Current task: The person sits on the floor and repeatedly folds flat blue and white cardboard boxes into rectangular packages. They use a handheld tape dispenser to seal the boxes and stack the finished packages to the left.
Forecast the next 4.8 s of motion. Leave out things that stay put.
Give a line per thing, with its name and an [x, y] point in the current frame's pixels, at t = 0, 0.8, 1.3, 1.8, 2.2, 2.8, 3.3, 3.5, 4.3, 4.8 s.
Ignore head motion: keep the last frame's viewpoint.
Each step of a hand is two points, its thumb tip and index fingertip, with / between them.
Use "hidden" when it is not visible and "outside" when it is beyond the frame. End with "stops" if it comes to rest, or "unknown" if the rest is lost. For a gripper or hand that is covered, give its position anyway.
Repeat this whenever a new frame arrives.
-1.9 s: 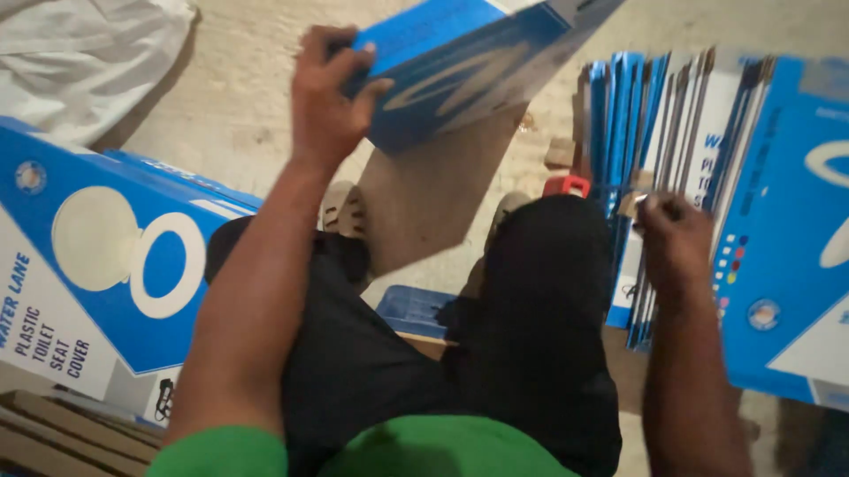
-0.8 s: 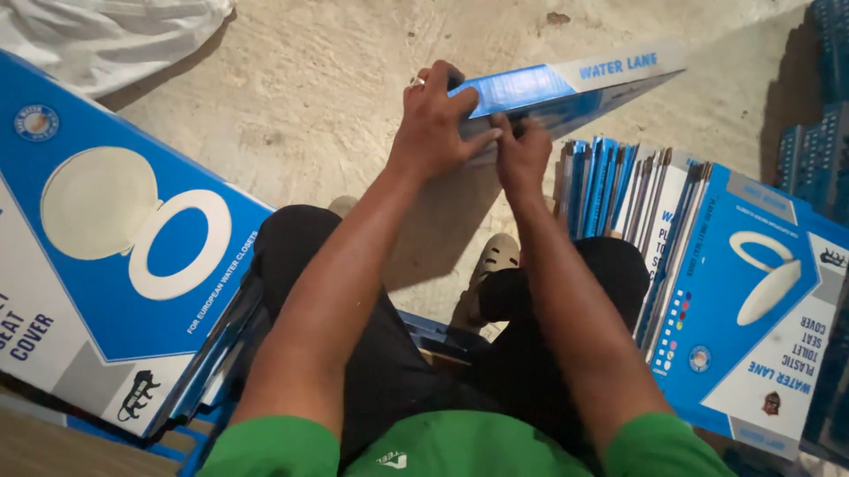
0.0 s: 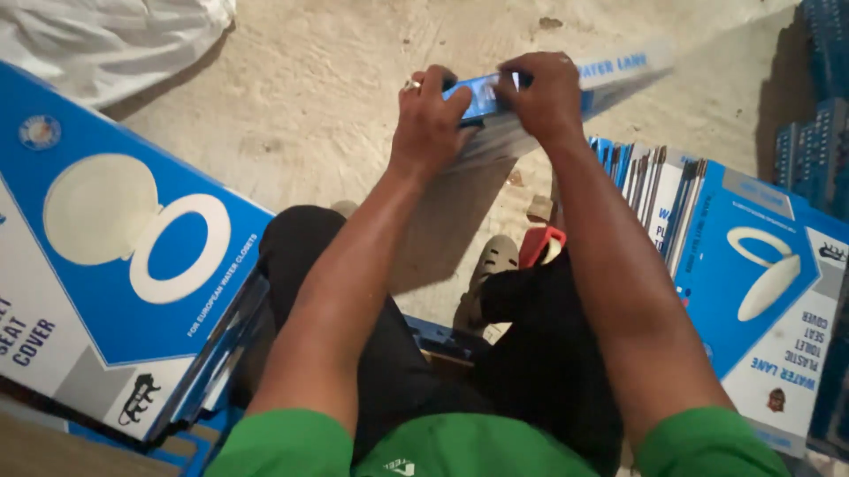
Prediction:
blue and white cardboard box: [511, 119] [541, 118] [325, 24] [37, 202] [68, 237] [88, 239] stops
blue and white cardboard box: [767, 305] [767, 305] [767, 305] [767, 305] [767, 305] [767, 305] [788, 345] [829, 365] [554, 157] [528, 129]
left hand: [474, 135]/[468, 105] [497, 115]/[497, 74] [261, 150]/[208, 124] [125, 324]/[88, 319] [177, 344]/[167, 323] [173, 348]/[137, 345] unknown
right hand: [489, 87]/[501, 69] [561, 183]/[561, 184] [576, 183]/[573, 186] [558, 199]/[558, 194] [562, 197]/[564, 193] [669, 249]/[718, 249] [656, 338]/[676, 320] [692, 364]/[720, 345] [643, 181]/[664, 167] [643, 135]/[660, 143]

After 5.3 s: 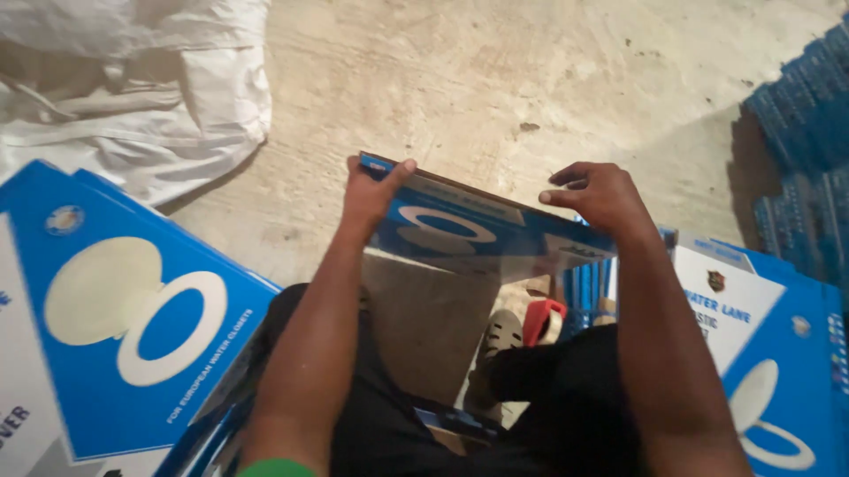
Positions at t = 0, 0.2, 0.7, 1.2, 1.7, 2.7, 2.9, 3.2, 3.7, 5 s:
blue and white cardboard box: [484, 228] [479, 223] [468, 228] [488, 216] [490, 239] [506, 234] [500, 234] [491, 225] [493, 232] [499, 255]
left hand: [412, 161]/[377, 159] [410, 164]/[375, 161] [411, 166]/[375, 161] [442, 182]/[377, 143] [434, 199]/[386, 156] [401, 198]/[397, 174] [390, 196]/[392, 183] [387, 187]/[385, 166] [401, 173]/[387, 148] [449, 211]/[463, 162]
right hand: [549, 200]/[564, 182] [537, 200]/[545, 186] [516, 198]/[531, 192] [535, 200]/[544, 178] [469, 201]/[462, 175] [606, 244]/[622, 200] [594, 240]/[622, 207] [586, 228]/[638, 210] [597, 223]/[629, 205] [575, 223]/[568, 209]

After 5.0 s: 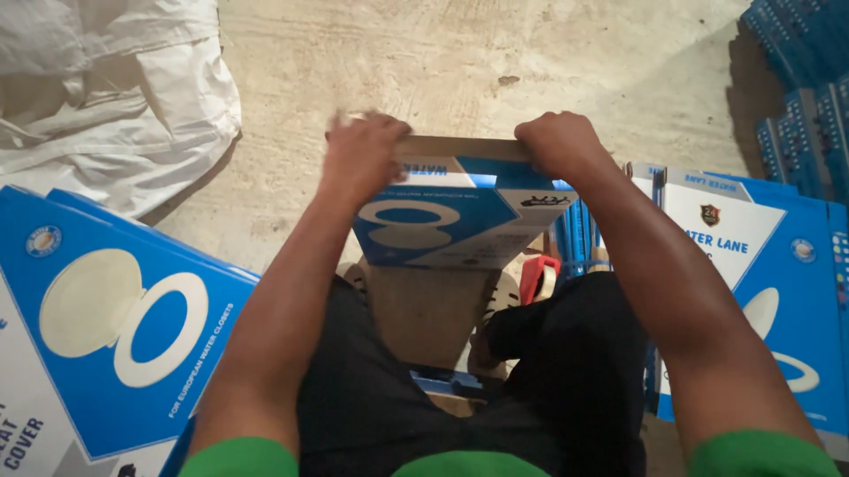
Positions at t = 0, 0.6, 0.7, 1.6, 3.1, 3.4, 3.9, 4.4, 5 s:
blue and white cardboard box: [458, 205] [467, 204] [465, 205] [475, 201] [454, 185] [457, 189] [481, 189] [477, 184] [467, 186]
left hand: [405, 171]/[407, 117] [441, 194]/[440, 164] [448, 201]/[446, 154] [492, 192]/[516, 146] [508, 173]/[531, 136] [499, 174]/[521, 135] [493, 183]/[489, 155] [493, 186]/[497, 159] [490, 181]/[496, 151]
right hand: [539, 161]/[530, 148] [505, 202]/[503, 161] [502, 203]/[501, 162] [564, 169]/[587, 128] [594, 184]/[581, 172] [549, 314]/[550, 310] [523, 298]/[536, 298] [524, 286]/[524, 292] [528, 271]/[542, 265]

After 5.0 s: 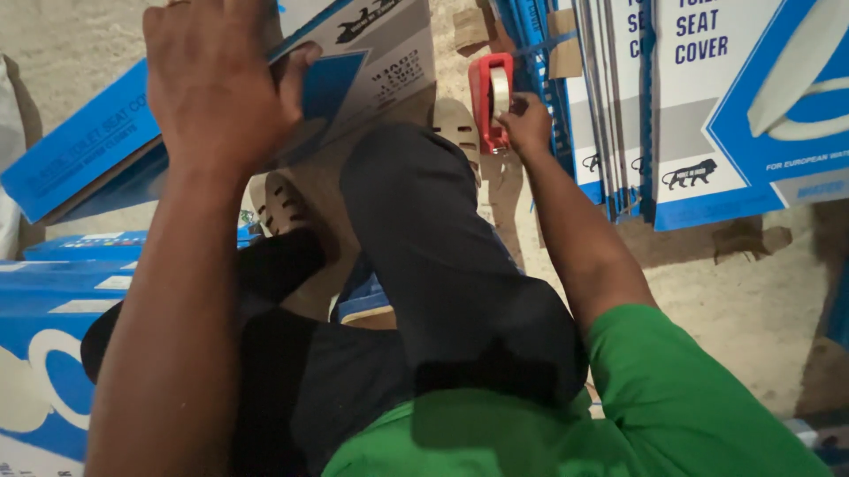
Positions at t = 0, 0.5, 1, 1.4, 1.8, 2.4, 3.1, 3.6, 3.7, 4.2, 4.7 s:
blue and white cardboard box: [252, 93] [262, 86] [258, 92] [256, 97] [252, 98] [251, 105] [280, 105] [279, 102] [282, 104] [277, 105] [271, 110]
left hand: [298, 57]/outside [290, 56]/[253, 16] unknown
right hand: [497, 116]/[513, 99] [496, 110]/[504, 119] [510, 96]/[507, 104] [511, 79]/[507, 104] [505, 104]/[497, 110] [501, 108]/[497, 111] [511, 135]/[508, 131] [508, 143]/[509, 130] [508, 143]/[509, 134] [502, 136]/[508, 145] [494, 140]/[498, 138]

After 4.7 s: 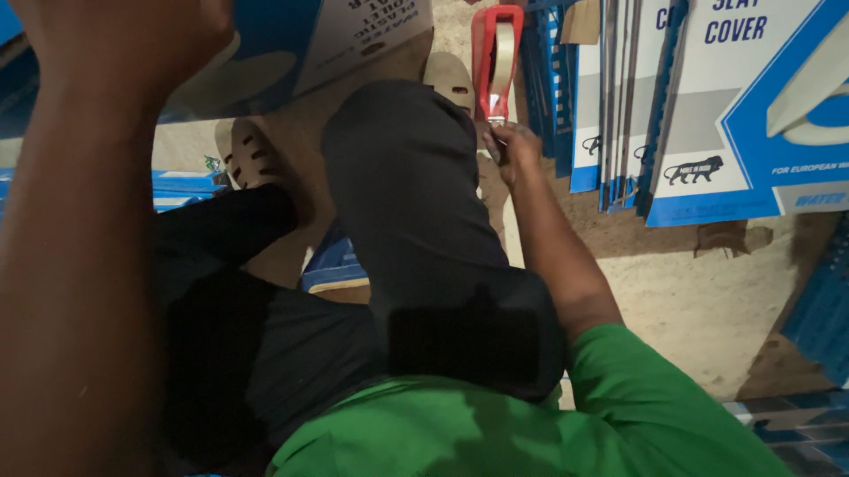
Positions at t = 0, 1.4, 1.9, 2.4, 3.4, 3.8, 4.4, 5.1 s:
blue and white cardboard box: [259, 53] hidden hidden [160, 46] [176, 97] [208, 93] [181, 97] [172, 102]
right hand: [497, 126]/[502, 125] [497, 146]/[505, 149] [491, 138]/[490, 146] [525, 147]/[524, 143] outside [389, 43]/[408, 18] [384, 27]/outside [411, 29]/outside

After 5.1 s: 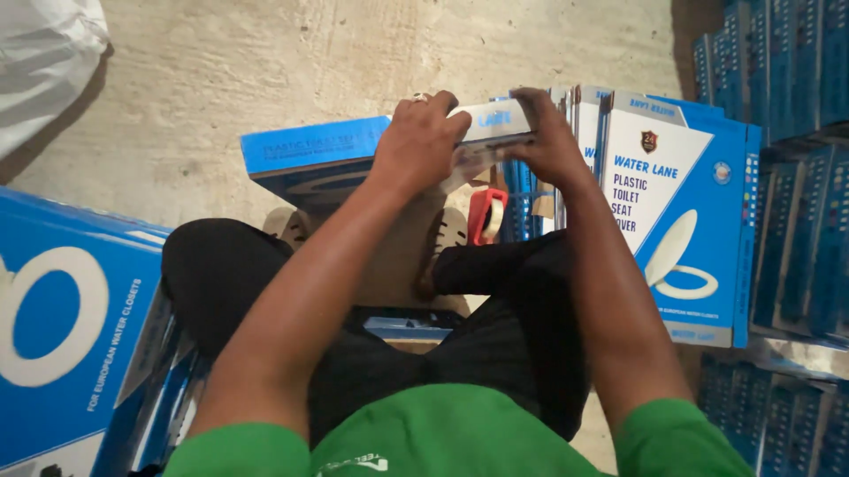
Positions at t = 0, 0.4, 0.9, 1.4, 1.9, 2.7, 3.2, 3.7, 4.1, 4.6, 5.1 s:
blue and white cardboard box: [378, 156] [427, 108] [426, 87] [433, 92] [427, 91] [406, 107] [378, 112] [371, 109] [422, 84] [433, 64] [431, 59]
left hand: [461, 153]/[462, 132] [352, 159]/[358, 94] [344, 118]/[359, 84] [358, 129]/[360, 112] [372, 125]/[362, 110] [366, 123]/[361, 108] [340, 129]/[337, 106] [335, 121]/[329, 102] [362, 123]/[352, 92] [350, 116]/[346, 93] [355, 120]/[344, 92]
right hand: [504, 155]/[515, 102] [535, 101]/[555, 32] [515, 256]/[515, 254] [486, 247]/[501, 240] [492, 241]/[492, 242] [493, 244]/[492, 250] [491, 261]/[494, 263] [481, 260]/[483, 263] [533, 244]/[529, 246] [383, 105]/[387, 105] [373, 97]/[381, 117]

